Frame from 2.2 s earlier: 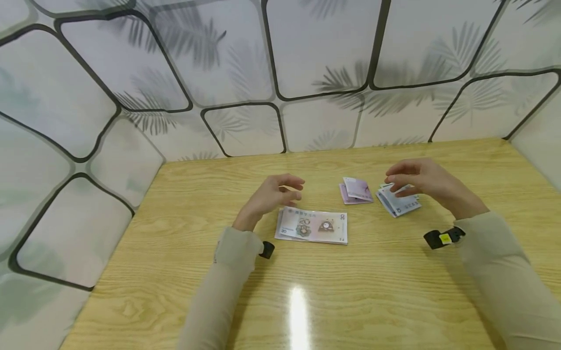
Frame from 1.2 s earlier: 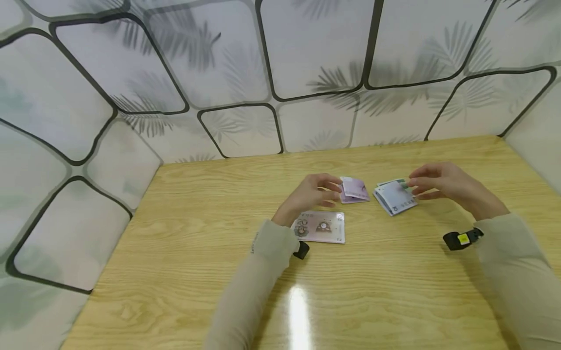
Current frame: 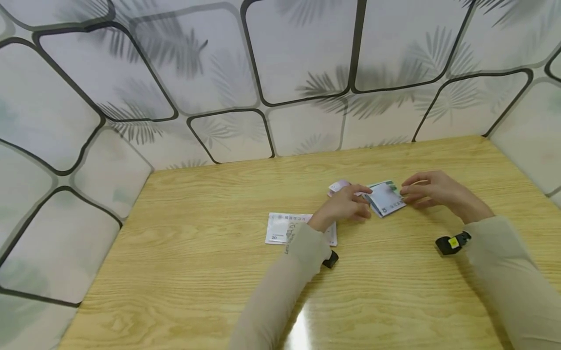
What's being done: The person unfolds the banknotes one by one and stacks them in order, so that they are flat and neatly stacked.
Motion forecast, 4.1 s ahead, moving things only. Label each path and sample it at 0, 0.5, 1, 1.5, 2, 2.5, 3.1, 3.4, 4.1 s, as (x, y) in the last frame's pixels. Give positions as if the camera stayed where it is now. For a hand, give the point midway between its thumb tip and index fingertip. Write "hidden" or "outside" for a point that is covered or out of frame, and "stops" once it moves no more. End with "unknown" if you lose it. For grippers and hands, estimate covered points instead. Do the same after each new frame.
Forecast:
blue 10 banknote: (386, 199) (387, 201) (395, 199) (381, 188) (370, 183) (362, 184) (355, 186) (351, 185) (345, 185)
left hand: (370, 200) (377, 197) (374, 180) (352, 176) (337, 178) (331, 181) (325, 182) (322, 183) (315, 183)
right hand: (401, 188) (397, 189) (391, 187) (396, 185) (399, 178) (393, 179) (382, 179) (379, 179) (372, 180)

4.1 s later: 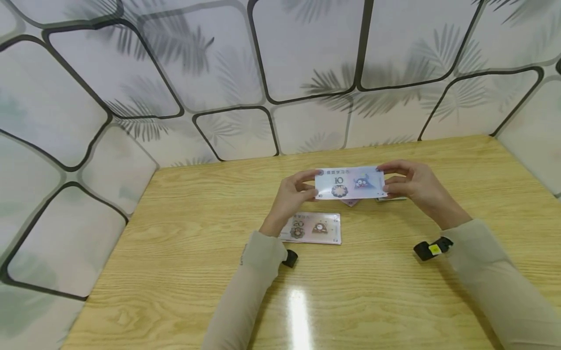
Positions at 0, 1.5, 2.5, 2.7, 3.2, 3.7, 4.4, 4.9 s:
blue 10 banknote: (350, 184) (334, 191) (321, 198) (319, 200) (315, 203) (311, 213) (307, 224) (304, 226)
left hand: (319, 181) (303, 188) (292, 193) (290, 194) (286, 196) (285, 204) (282, 218) (279, 214)
right hand: (377, 178) (363, 186) (351, 194) (349, 197) (344, 203) (338, 210) (337, 215) (341, 208)

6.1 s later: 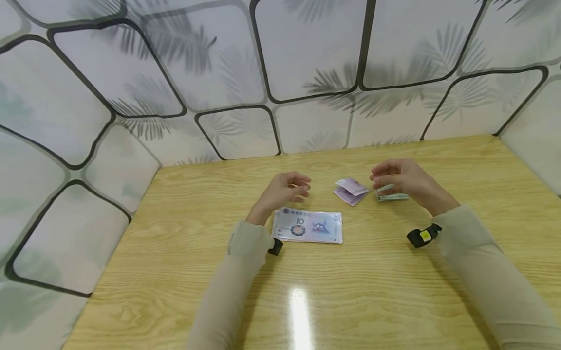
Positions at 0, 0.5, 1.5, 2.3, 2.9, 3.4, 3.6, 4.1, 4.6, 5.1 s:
purple 5 banknote: (351, 192) (351, 192) (351, 191) (353, 190) (355, 185) (348, 174) (344, 176) (339, 179) (335, 182) (332, 182)
left hand: (308, 186) (323, 183) (340, 185) (342, 187) (336, 170) (320, 172) (316, 174) (308, 175) (309, 182) (305, 183)
right hand: (371, 176) (368, 184) (365, 190) (368, 187) (364, 185) (369, 173) (368, 174) (366, 176) (362, 177) (359, 179)

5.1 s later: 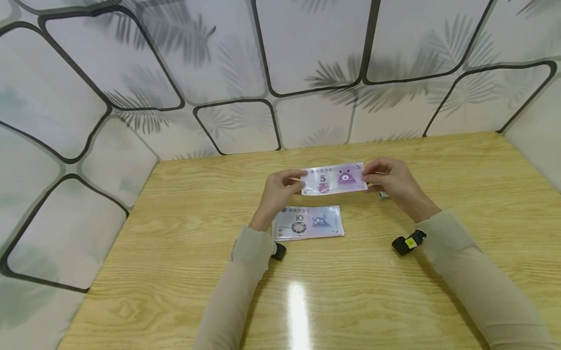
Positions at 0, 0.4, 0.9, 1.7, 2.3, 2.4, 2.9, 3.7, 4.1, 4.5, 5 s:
purple 5 banknote: (334, 179) (333, 181) (329, 185) (318, 195) (311, 203) (311, 206) (310, 211) (308, 224) (304, 224) (303, 223) (312, 223)
left hand: (306, 179) (304, 182) (299, 187) (289, 191) (285, 195) (285, 195) (285, 199) (284, 211) (281, 209) (275, 209) (299, 189)
right hand: (361, 176) (357, 176) (352, 179) (345, 188) (342, 194) (341, 196) (340, 200) (338, 207) (337, 207) (336, 206) (374, 176)

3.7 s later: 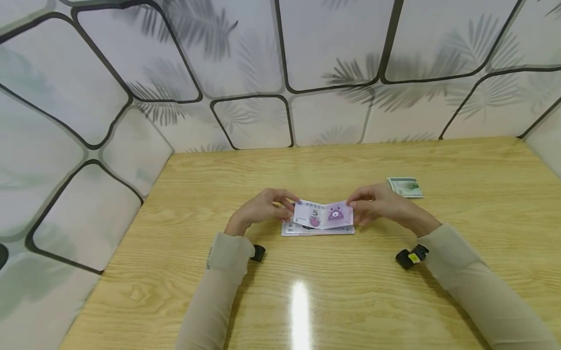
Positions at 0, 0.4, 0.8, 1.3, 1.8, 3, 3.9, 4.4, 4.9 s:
left hand: (294, 207) (291, 205) (286, 204) (310, 186) (332, 180) (368, 176) (387, 181) (386, 180) (379, 181)
right hand: (349, 206) (348, 205) (347, 204) (387, 176) (412, 167) (420, 172) (411, 177) (407, 178) (406, 176)

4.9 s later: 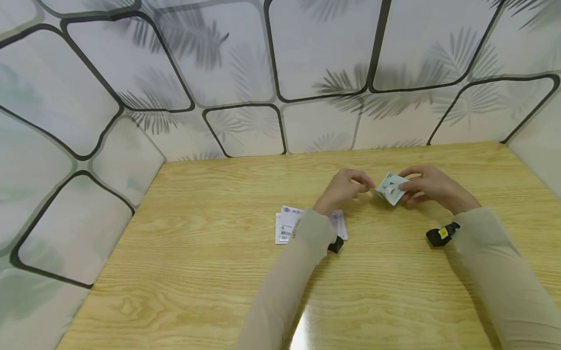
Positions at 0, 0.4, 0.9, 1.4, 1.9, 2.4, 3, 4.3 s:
green banknote: (390, 190) (382, 181) (373, 178) (365, 178) (357, 178) (352, 178) (343, 182) (322, 196)
left hand: (371, 188) (353, 178) (344, 176) (337, 175) (328, 176) (323, 177) (314, 183) (293, 196)
right hand: (397, 181) (400, 172) (396, 173) (390, 173) (382, 175) (377, 176) (369, 180) (350, 195)

